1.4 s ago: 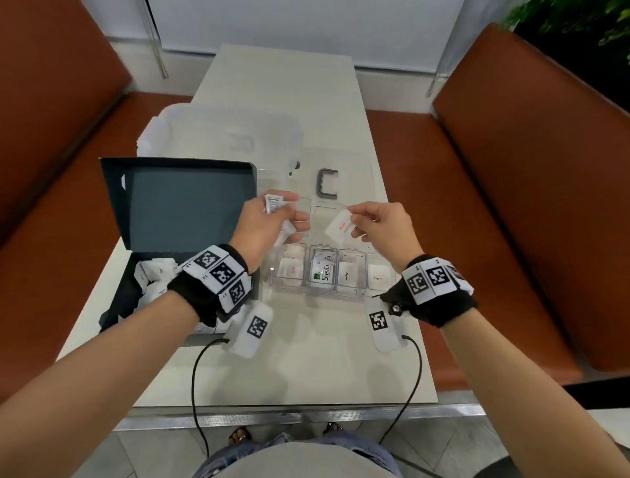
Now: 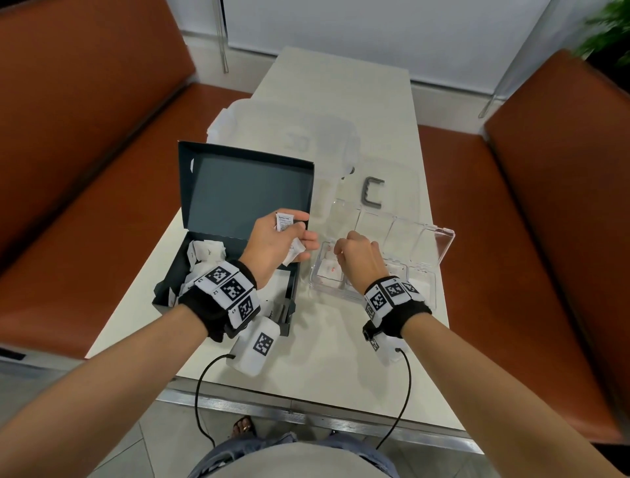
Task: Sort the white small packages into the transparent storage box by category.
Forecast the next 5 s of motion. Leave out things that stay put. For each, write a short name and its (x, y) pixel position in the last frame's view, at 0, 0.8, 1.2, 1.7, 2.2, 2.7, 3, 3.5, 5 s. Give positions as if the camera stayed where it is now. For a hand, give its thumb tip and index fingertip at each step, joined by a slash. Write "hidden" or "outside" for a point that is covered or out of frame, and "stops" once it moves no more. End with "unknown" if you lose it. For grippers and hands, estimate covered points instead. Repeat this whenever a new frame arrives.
white and green Stevia sachet: (285, 222) (292, 225) (290, 222) (333, 235) (394, 253) (362, 273) (361, 272) (361, 275) hidden
small white sachet: (294, 250) (300, 255) (299, 254) (335, 249) (371, 245) (336, 239) (331, 241) (332, 242) (420, 293)
left hand: (301, 224)/(308, 219) (309, 228)/(315, 223) (309, 222)/(313, 222) (335, 203)/(362, 227) (379, 244)/(376, 236) (342, 238)/(340, 230) (337, 240)/(335, 232) (339, 240)/(336, 233) (426, 278)/(426, 280)
right hand: (346, 252)/(338, 250) (332, 262)/(321, 260) (329, 268)/(320, 251) (323, 250)/(328, 220) (400, 247)/(395, 250) (380, 261)/(372, 258) (372, 262)/(372, 263) (365, 263)/(363, 256) (436, 306)/(440, 296)

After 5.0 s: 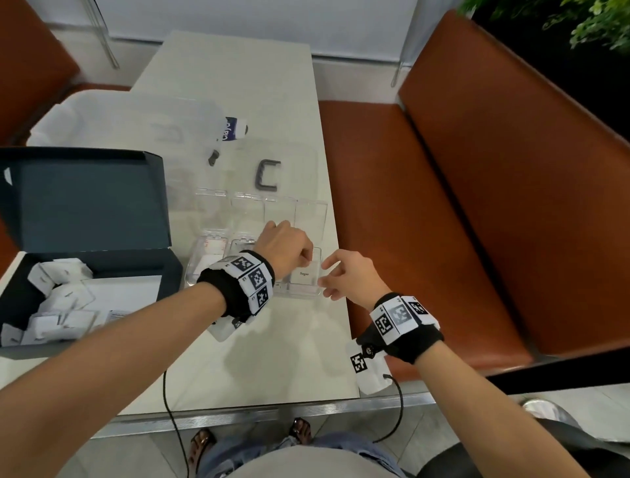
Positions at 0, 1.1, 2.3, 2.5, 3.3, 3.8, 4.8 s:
white sachet with dark lettering: hidden hidden hidden hidden (48, 274) (123, 235) (272, 230)
left hand: (309, 255)/(311, 256) (172, 206)/(180, 202) (25, 300)/(20, 298) (28, 300)/(23, 299) outside (124, 222)/(150, 215) (232, 225)/(231, 218)
right hand: (320, 281)/(324, 270) (231, 222)/(226, 221) (37, 341)/(47, 309) (35, 339)/(44, 316) (55, 268)/(57, 266) (126, 232)/(142, 227) (282, 220)/(280, 216)

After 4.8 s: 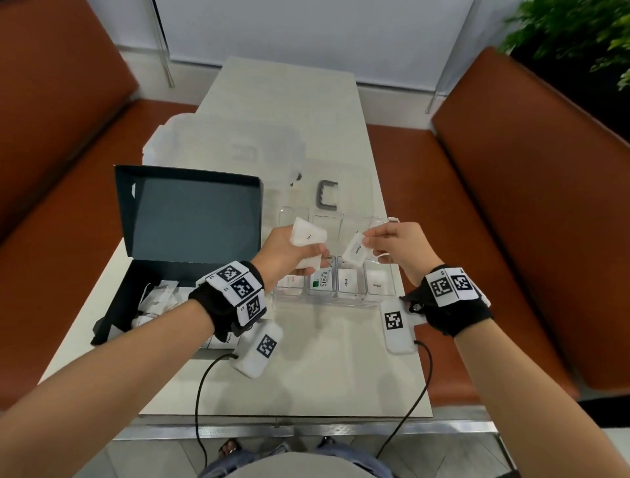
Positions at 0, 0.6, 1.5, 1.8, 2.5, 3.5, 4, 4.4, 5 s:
white sachet with dark lettering: (356, 249) (348, 280) stops
white sachet with dark lettering: (308, 234) (299, 236) (329, 249) (369, 238) (379, 280) (380, 281) (380, 281) (380, 281) hidden
white sachet with dark lettering: (311, 259) (302, 262) (316, 230) (337, 225) (327, 234) (341, 247) (380, 254) (395, 255) (381, 278)
left hand: (325, 243)/(321, 237) (316, 243)/(311, 237) (329, 234)/(335, 231) (340, 221)/(352, 225) (330, 229)/(342, 233) (343, 243)/(349, 245) (381, 252)/(375, 249) (380, 260)/(380, 256) (371, 311)/(378, 287)
right hand: (365, 241)/(364, 238) (351, 272)/(348, 272) (333, 246)/(342, 232) (375, 236)/(379, 229) (384, 257)/(378, 258) (383, 236)/(383, 237) (387, 243)/(387, 243) (408, 246)/(402, 244) (388, 256)/(382, 254)

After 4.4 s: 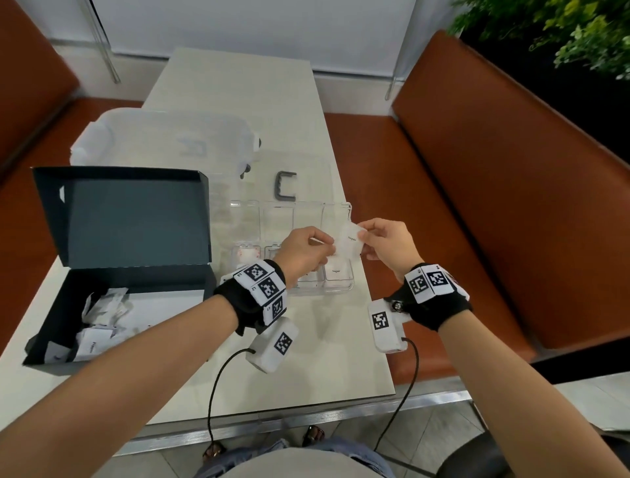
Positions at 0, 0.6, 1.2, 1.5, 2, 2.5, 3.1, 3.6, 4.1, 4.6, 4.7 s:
white sachet with dark lettering: (348, 240) (338, 265) stops
left hand: (334, 246)/(333, 242) (330, 298)/(337, 274) (326, 297)/(338, 275) (326, 297)/(338, 274) (324, 300)/(338, 276) (326, 292)/(339, 270) (169, 258)/(176, 254) (129, 347)/(133, 322) (100, 337)/(128, 311) (103, 342)/(103, 335) (105, 335)/(99, 327)
right hand: (361, 231)/(356, 229) (343, 242)/(338, 240) (341, 243)/(336, 247) (334, 248)/(330, 239) (341, 252)/(339, 253) (336, 241)/(338, 242) (183, 256)/(176, 258) (178, 346)/(160, 321) (190, 344)/(180, 318) (178, 343)/(172, 330) (164, 332)/(161, 314)

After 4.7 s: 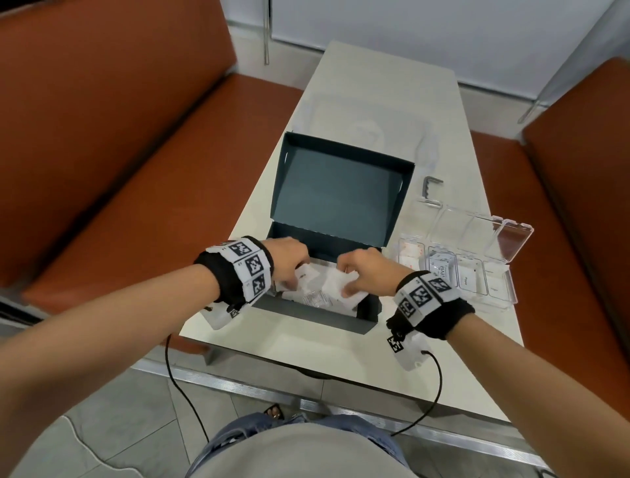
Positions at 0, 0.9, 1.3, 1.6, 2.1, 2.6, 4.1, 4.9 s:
white sachet with dark lettering: hidden (333, 234) (352, 222) (370, 219) (406, 225) (416, 250) (509, 281) (514, 288)
bunch of white sachets: hidden (304, 240) (296, 218) (315, 235) (370, 243) (392, 219) (438, 234) (437, 235)
left hand: (296, 285)/(291, 276) (315, 251)/(320, 247) (296, 236)/(313, 233) (323, 229)/(339, 219) (390, 202)/(400, 221) (417, 230)/(427, 234) (461, 233)/(463, 238) (460, 235)/(464, 240)
right hand: (340, 297)/(343, 281) (344, 221)/(333, 227) (357, 226)/(353, 222) (371, 219)/(366, 218) (408, 219)/(397, 225) (417, 230)/(407, 229) (524, 269)/(516, 261) (500, 262)/(494, 263)

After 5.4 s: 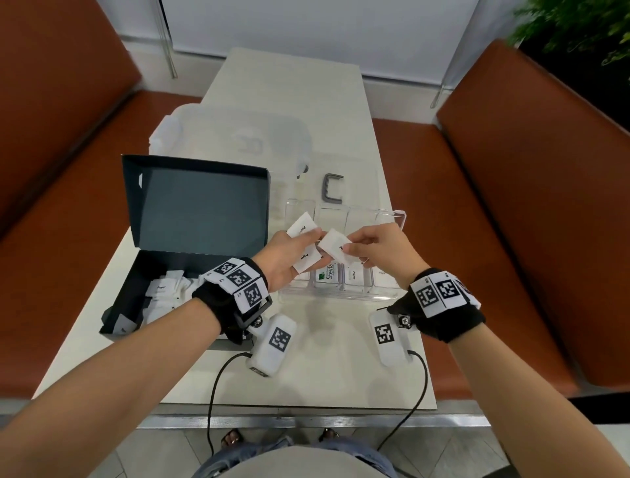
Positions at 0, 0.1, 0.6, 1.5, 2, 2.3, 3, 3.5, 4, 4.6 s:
white sachet with dark lettering: (336, 245) (341, 245) (343, 246) (354, 272) (352, 274) hidden hidden hidden hidden hidden
white sachet with orange print: hidden hidden hidden (322, 246) (318, 243) (307, 250) (292, 273) stops
bunch of white sachets: (304, 239) (307, 242) (313, 243) (296, 243) (288, 236) (254, 228) (236, 236) (259, 249) (283, 256) (282, 247)
left hand: (322, 233)/(327, 238) (326, 238)/(329, 244) (333, 246)/(331, 248) (316, 244)/(314, 247) (311, 238)/(308, 240) (277, 226)/(278, 232) (257, 235)/(259, 239) (275, 252)/(284, 248) (305, 275)/(312, 259) (262, 204)/(295, 226)
right hand: (345, 247)/(343, 243) (347, 246)/(346, 246) (354, 243)/(353, 243) (363, 274)/(361, 278) (321, 231)/(319, 222) (321, 235)/(315, 237) (299, 274)/(295, 267) (288, 233)/(287, 232) (286, 247)/(282, 232) (288, 241)/(290, 229)

